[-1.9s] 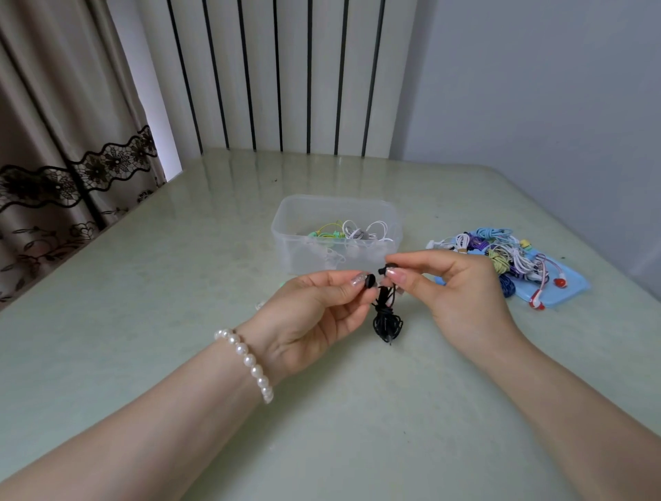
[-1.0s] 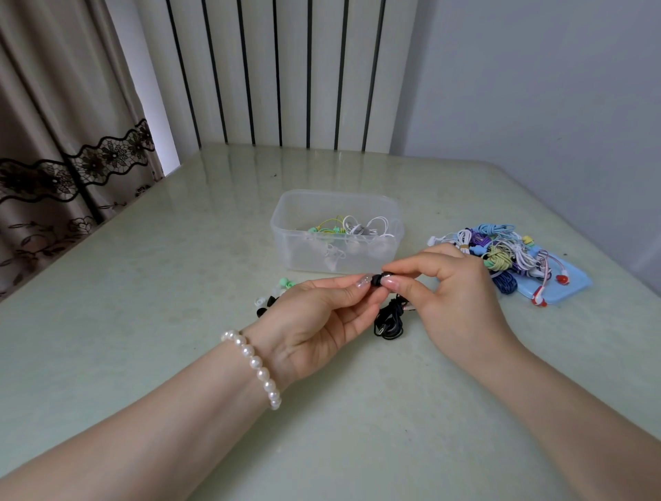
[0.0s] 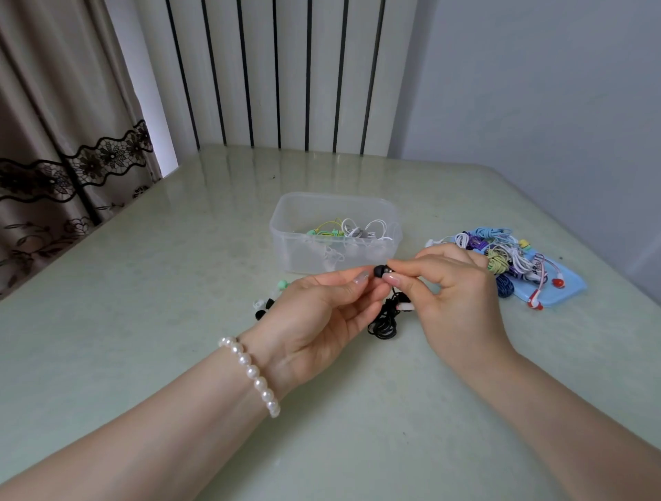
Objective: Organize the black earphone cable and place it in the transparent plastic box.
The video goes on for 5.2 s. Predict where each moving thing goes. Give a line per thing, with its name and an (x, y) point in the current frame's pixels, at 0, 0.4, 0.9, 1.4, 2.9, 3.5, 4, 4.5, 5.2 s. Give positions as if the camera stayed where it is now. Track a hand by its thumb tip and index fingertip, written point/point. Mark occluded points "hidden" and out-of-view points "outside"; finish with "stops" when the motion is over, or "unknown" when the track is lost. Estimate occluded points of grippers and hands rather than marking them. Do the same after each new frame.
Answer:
black earphones: (384, 320) (386, 319) (387, 318) (386, 319) (412, 329) (413, 330) (409, 332) stops
black ear tip: (379, 271) (385, 268) (390, 268) hidden (396, 362) stops
black ear tip: hidden hidden hidden hidden (304, 315) (339, 300) (373, 285) stops
left hand: (370, 284)/(385, 274) (369, 284)/(387, 271) (374, 282)/(395, 269) (374, 279)/(377, 283) (309, 307)/(306, 307) (305, 288)/(308, 293) (362, 295)/(373, 284) (374, 297)/(382, 293) (366, 298)/(377, 289)
right hand: (387, 268)/(382, 260) (392, 267)/(388, 255) (397, 263)/(388, 257) (374, 280)/(363, 275) (392, 261)/(391, 252) (388, 271)/(387, 257) (388, 292)/(380, 275) (383, 306)/(384, 283) (393, 293)/(383, 280)

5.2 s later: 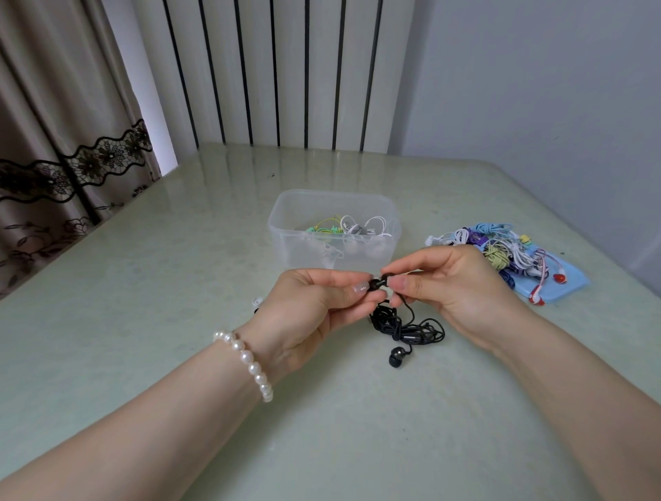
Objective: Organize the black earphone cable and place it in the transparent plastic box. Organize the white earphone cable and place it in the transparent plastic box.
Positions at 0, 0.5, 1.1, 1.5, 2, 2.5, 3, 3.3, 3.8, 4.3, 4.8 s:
black earphones: (404, 329) (404, 328) (401, 327) (399, 326) (390, 325) (395, 293) (339, 174) (329, 221) stops
white earphones: (459, 238) (459, 238) (459, 238) (459, 238) (459, 238) (459, 238) (459, 238) (458, 243) (457, 247) (456, 225) (406, 247)
black ear tip: (395, 361) (395, 360) (395, 360) (396, 361) (396, 362) (393, 348) (323, 218) hidden hidden hidden hidden
black ear tip: (373, 285) (376, 287) (374, 284) (378, 269) (378, 273) (389, 210) (350, 106) (343, 194) hidden hidden hidden
left hand: (365, 295)/(376, 285) (368, 298)/(382, 290) (370, 293)/(374, 283) (365, 272)/(375, 259) (372, 286)/(381, 280) (357, 251)/(358, 261) (345, 278)/(347, 278) (351, 284)/(351, 288) (358, 297)/(361, 301) (355, 289)/(355, 296) (335, 238)/(357, 237)
right hand: (391, 289)/(381, 276) (383, 289)/(378, 275) (378, 283)/(373, 279) (382, 274)/(376, 264) (389, 280)/(369, 267) (399, 217)/(390, 210) (352, 113)/(356, 109) (341, 195)/(346, 191) (448, 234)/(470, 236) (452, 214)/(463, 218) (398, 255)/(407, 233)

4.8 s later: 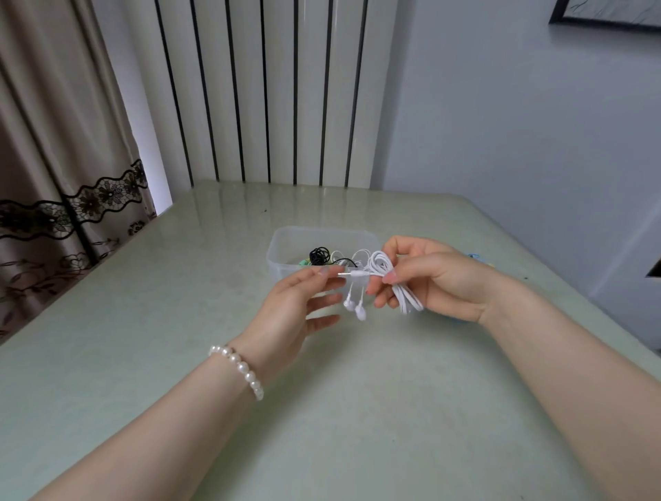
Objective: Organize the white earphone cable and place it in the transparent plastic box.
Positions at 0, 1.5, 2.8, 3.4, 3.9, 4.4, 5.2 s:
white earphones: (388, 279) (380, 323) (391, 322) (398, 326) (399, 313) (398, 313) (401, 351)
left hand: (328, 271)/(347, 270) (343, 312)/(360, 316) (322, 307)/(322, 307) (349, 318)/(357, 307) (349, 318)/(354, 309) (352, 320)/(358, 313) (321, 303)/(324, 301)
right hand: (382, 285)/(389, 266) (347, 317)/(348, 311) (365, 312)/(365, 311) (366, 301)/(363, 299) (363, 310)/(363, 310) (362, 309)/(364, 308) (373, 305)/(375, 316)

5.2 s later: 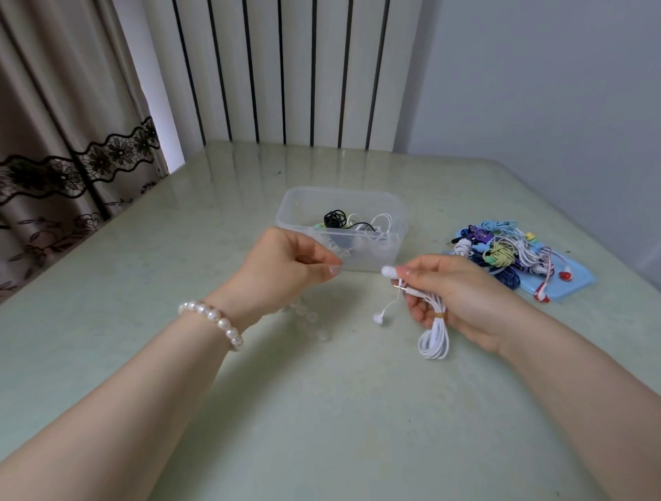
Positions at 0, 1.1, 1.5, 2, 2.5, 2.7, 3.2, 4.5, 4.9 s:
white earphones: (432, 324) (440, 334) (446, 336) (445, 336) (441, 326) stops
translucent white ear tip: (387, 272) (388, 299) (387, 300) hidden hidden hidden hidden hidden (380, 300)
translucent white ear tip: hidden (312, 316) (313, 318) (344, 278) (376, 285) (378, 287) (377, 288) (387, 272) (384, 284)
left hand: (335, 269)/(338, 267) (314, 304)/(320, 297) (312, 313)/(321, 313) (338, 274)/(340, 277) (367, 296)/(375, 288) (372, 297)/(376, 288) (377, 299)/(378, 283) (369, 278)/(374, 265) (351, 273)/(352, 265)
right hand: (392, 272)/(394, 285) (386, 305)/(390, 296) (392, 309)/(400, 305) (389, 299)/(384, 295) (391, 284)/(391, 267) (390, 286)/(390, 267) (382, 285)/(388, 273) (394, 270)/(405, 262) (398, 291)/(405, 285)

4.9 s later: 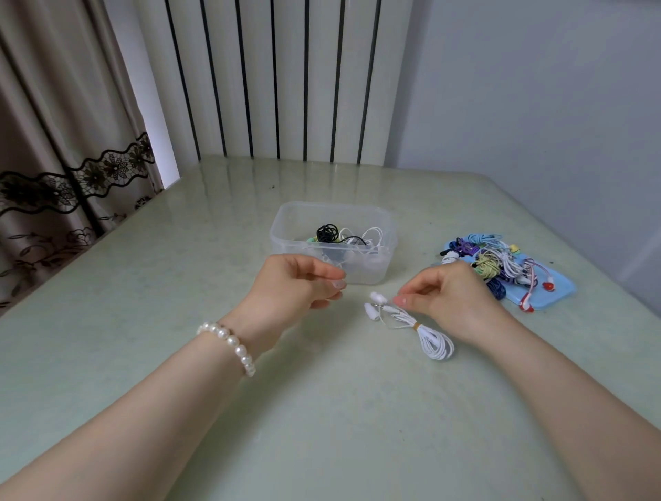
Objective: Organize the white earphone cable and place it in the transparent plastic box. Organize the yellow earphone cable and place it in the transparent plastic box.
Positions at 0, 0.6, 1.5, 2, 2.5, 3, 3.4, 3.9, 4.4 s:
white earphones: (427, 335) (414, 282) (302, 242) stops
yellow earphones: (486, 267) (486, 267) (486, 267) (486, 267) (490, 257) (444, 219) (395, 271) (385, 302) (390, 326)
translucent white ear tip: (371, 312) (346, 282) hidden hidden hidden hidden hidden hidden hidden
translucent white ear tip: (375, 296) (360, 325) hidden hidden hidden hidden hidden hidden hidden
left hand: (342, 286)/(343, 279) (312, 273)/(316, 267) (318, 280)/(318, 279) (341, 304)/(343, 303) (340, 307)/(344, 309) (340, 290)/(344, 286) (347, 270)/(365, 271) (348, 295)/(354, 284) (355, 320)/(357, 296)
right hand: (388, 303)/(395, 297) (395, 282)/(401, 260) (312, 213)/(327, 209) (443, 258)/(441, 247) (483, 271)/(470, 248) (452, 210)/(422, 204) (400, 268)/(402, 248) (352, 304)/(347, 291) (352, 302)/(349, 297)

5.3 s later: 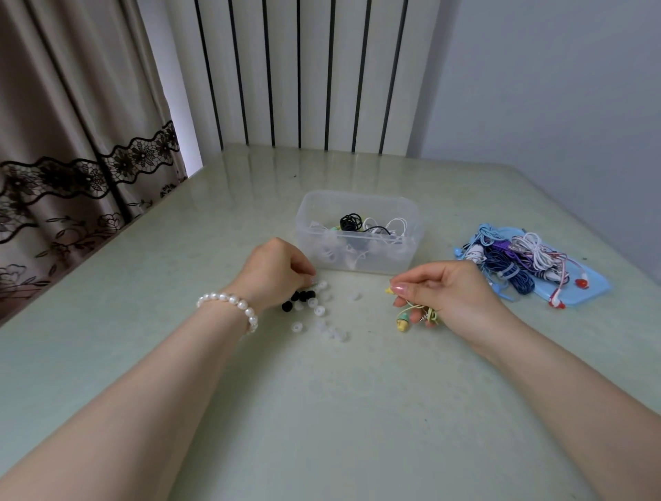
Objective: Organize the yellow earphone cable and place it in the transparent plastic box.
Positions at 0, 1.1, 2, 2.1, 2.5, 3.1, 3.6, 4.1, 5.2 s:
yellow earphones: (416, 313) (429, 294) (427, 305) (426, 305) (428, 306) (428, 305) (431, 298) (424, 303) (438, 289)
green ear tip: hidden (381, 272) (386, 278) (388, 278) (391, 278) (394, 279) (395, 265) (398, 272) (404, 244)
left hand: (311, 277)/(315, 275) (375, 278)/(381, 268) (378, 284)/(385, 274) (380, 283)/(386, 275) (383, 285)/(389, 276) (384, 288)/(391, 274) (379, 276)/(388, 264) (387, 281)/(398, 270) (408, 310)/(414, 289)
right hand: (392, 288)/(391, 286) (401, 266)/(397, 257) (394, 275)/(393, 271) (396, 275)/(395, 271) (397, 274)/(398, 272) (397, 276)/(397, 272) (405, 263)/(402, 259) (398, 272)/(398, 268) (413, 250)/(406, 246)

